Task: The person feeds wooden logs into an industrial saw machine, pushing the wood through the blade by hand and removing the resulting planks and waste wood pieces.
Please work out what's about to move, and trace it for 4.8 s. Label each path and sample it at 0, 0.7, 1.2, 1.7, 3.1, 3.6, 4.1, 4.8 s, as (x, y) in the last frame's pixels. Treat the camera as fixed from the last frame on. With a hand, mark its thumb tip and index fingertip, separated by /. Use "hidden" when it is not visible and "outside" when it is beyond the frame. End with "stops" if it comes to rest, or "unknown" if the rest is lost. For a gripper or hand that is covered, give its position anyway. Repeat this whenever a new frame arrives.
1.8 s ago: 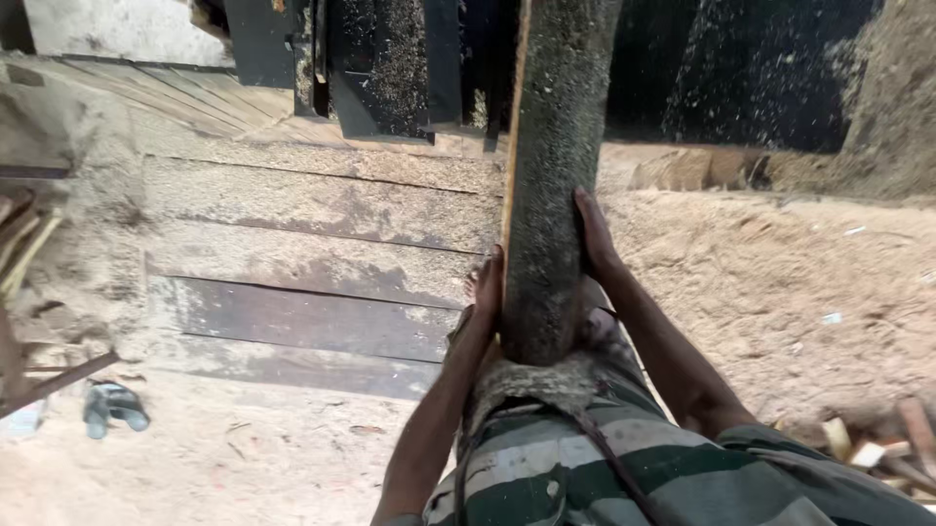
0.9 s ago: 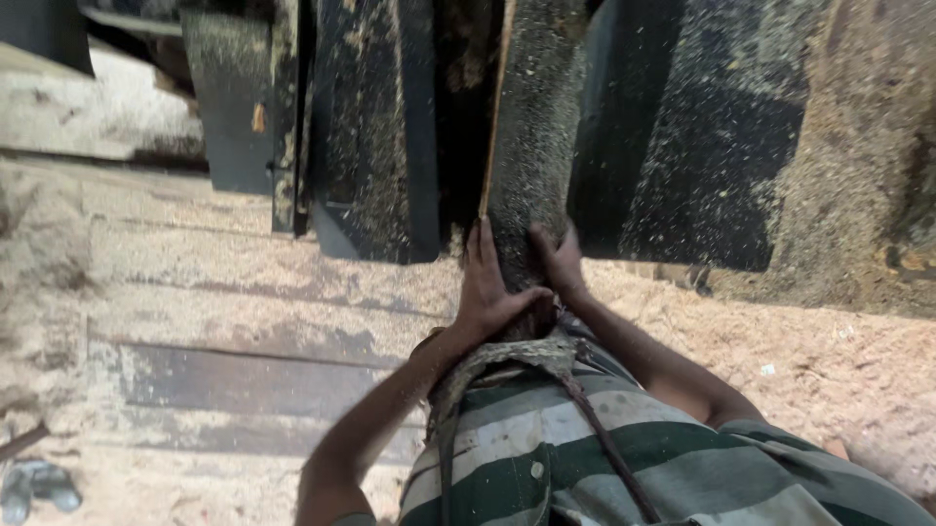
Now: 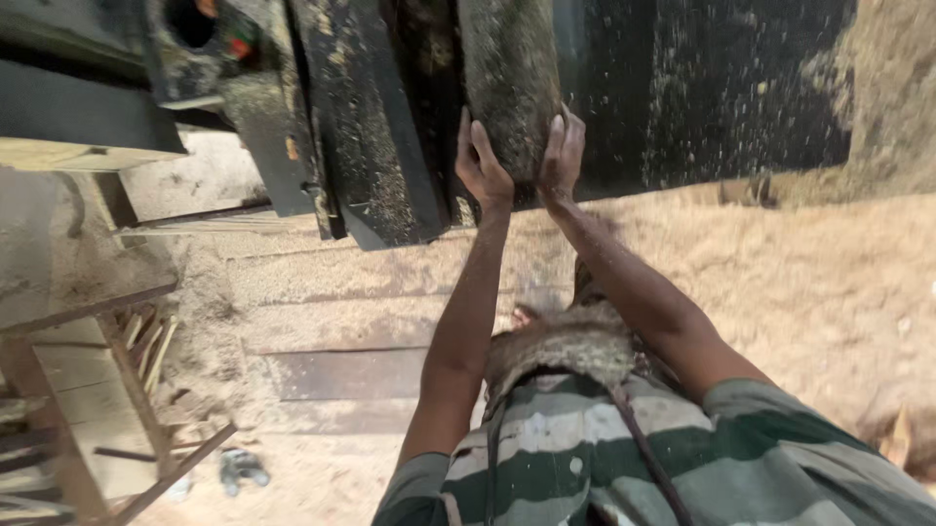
dark bark log with a sawn side: (512, 73) (442, 41) hidden hidden hidden hidden hidden hidden
knotty greenish bark log: hidden hidden hidden (920, 204) (841, 65) (807, 129) (719, 104) (645, 215)
left hand: (486, 141)/(467, 125) (382, 38)/(390, 32) (517, 264)/(520, 250) (530, 301)/(531, 298) (824, 154)/(770, 199) (725, 274)/(703, 291) (625, 256)/(643, 251) (582, 352)/(606, 343)
right hand: (559, 142)/(565, 125) (588, 187)/(603, 153) (723, 217)/(774, 189) outside (925, 142)/(908, 180) (828, 337)/(830, 305) (730, 313)/(746, 262) (656, 403)/(680, 360)

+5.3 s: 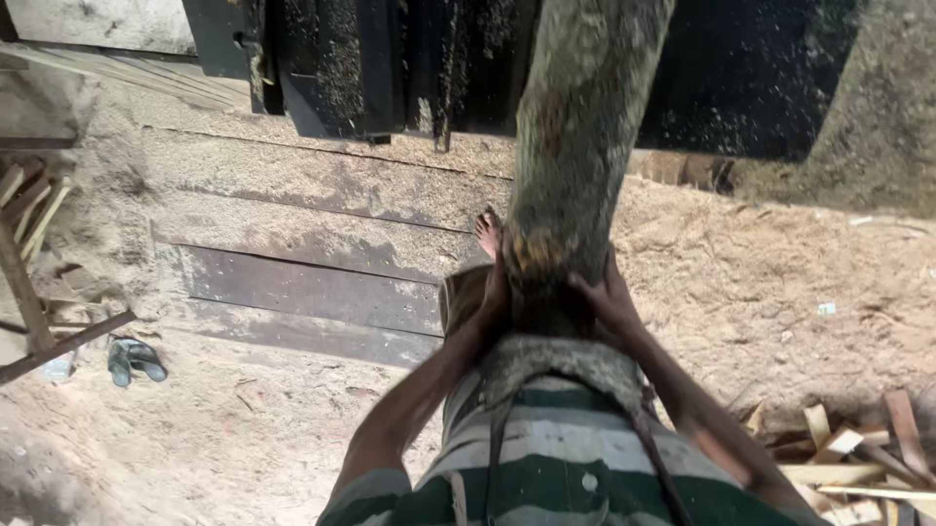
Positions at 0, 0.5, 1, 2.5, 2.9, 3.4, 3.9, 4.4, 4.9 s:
knotty greenish bark log: (582, 131) (588, 97) (630, 38) outside outside outside outside outside outside
left hand: (495, 253)/(515, 255) (514, 231)/(518, 229) (544, 193)/(533, 194) (652, 32)/(654, 45) outside outside (634, 142)/(607, 134) (613, 139)/(595, 132) (726, 88)/(665, 20)
right hand: (567, 278)/(596, 238) (590, 253)/(614, 216) (628, 203)/(644, 169) outside outside outside outside outside outside

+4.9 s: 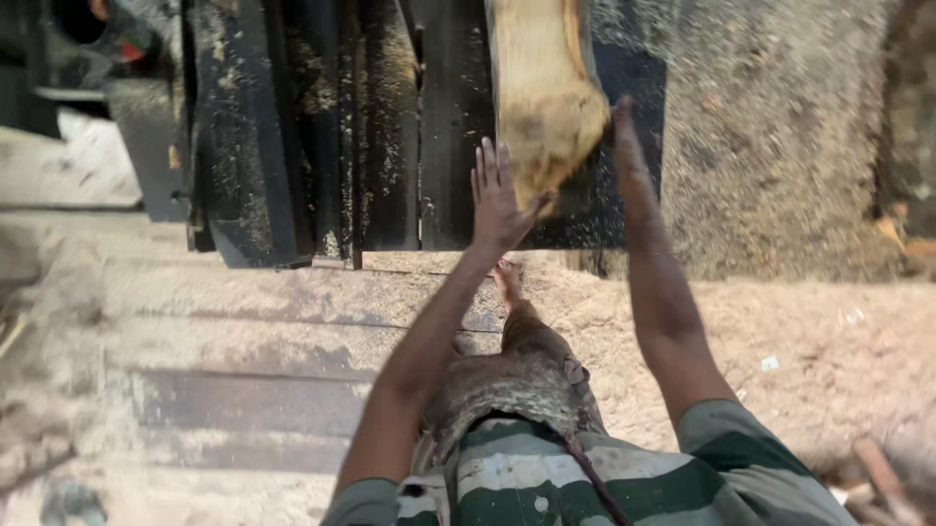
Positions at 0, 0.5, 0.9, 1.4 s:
knotty greenish bark log: (544, 80) (587, 172) (534, 204) (502, 220)
left hand: (549, 200)/(496, 153) (597, 313)/(540, 254) (472, 300)/(475, 302) (466, 330)/(475, 321)
right hand: (626, 111)/(597, 117) (635, 234)/(599, 234) (570, 306)/(596, 295) (525, 324)/(542, 293)

